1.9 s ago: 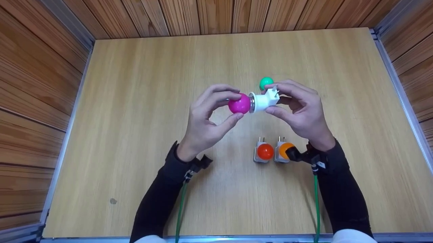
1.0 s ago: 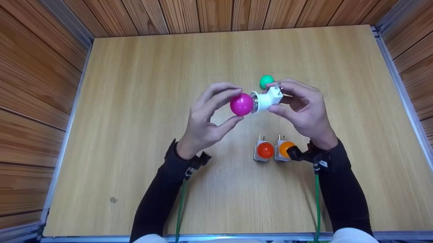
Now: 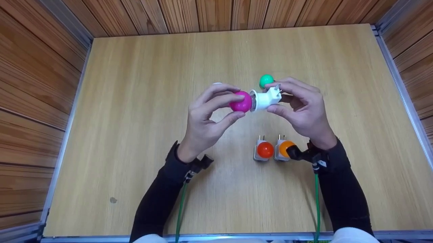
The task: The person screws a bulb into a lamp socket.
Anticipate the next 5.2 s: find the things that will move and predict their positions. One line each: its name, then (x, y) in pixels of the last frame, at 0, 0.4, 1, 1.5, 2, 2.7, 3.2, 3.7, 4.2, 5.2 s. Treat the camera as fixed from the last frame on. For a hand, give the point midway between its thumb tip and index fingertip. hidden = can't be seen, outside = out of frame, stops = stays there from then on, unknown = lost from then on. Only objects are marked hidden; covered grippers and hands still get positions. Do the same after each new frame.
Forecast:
pink bulb: (242, 102) (243, 104) (245, 105) (242, 102) (242, 103) (245, 109) (245, 110) (244, 100) (241, 102) (244, 105)
left hand: (247, 106) (248, 111) (247, 106) (246, 104) (246, 105) (250, 117) (250, 113) (248, 107) (245, 103) (249, 109)

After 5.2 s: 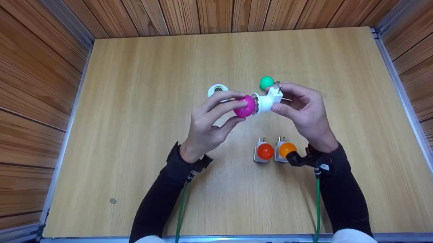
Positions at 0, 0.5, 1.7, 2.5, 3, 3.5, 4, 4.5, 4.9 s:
pink bulb: (245, 106) (244, 102) (241, 102) (242, 104) (243, 103) (241, 101) (246, 105) (286, 97) (317, 113)
white plug-in lamp socket: (268, 101) (269, 99) (265, 101) (266, 100) (266, 98) (262, 94) (264, 99) (294, 84) (317, 101)
left hand: (249, 111) (248, 105) (245, 102) (247, 105) (248, 105) (245, 102) (250, 107) (237, 101) (230, 98)
right hand: (273, 97) (274, 97) (269, 101) (270, 99) (271, 95) (270, 95) (260, 100) (291, 96) (315, 116)

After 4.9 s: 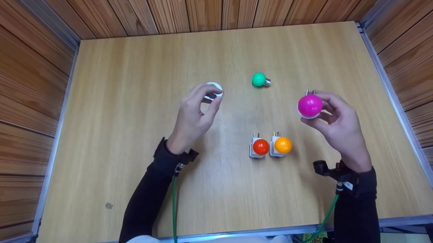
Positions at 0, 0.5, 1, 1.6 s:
pink bulb: (310, 106) (301, 144) (298, 146) (298, 146)
white plug-in lamp socket: (309, 95) (295, 144) (291, 146) (289, 145)
left hand: (224, 95) (214, 93) stops
right hand: (308, 109) (300, 147) (303, 144) (303, 98)

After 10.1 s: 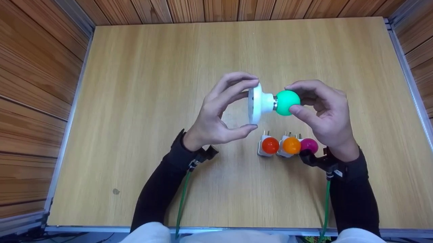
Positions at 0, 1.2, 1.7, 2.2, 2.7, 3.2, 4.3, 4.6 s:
right hand: (292, 97) (293, 108) (290, 106) (289, 103) (289, 101) (291, 99) (291, 113) (291, 110)

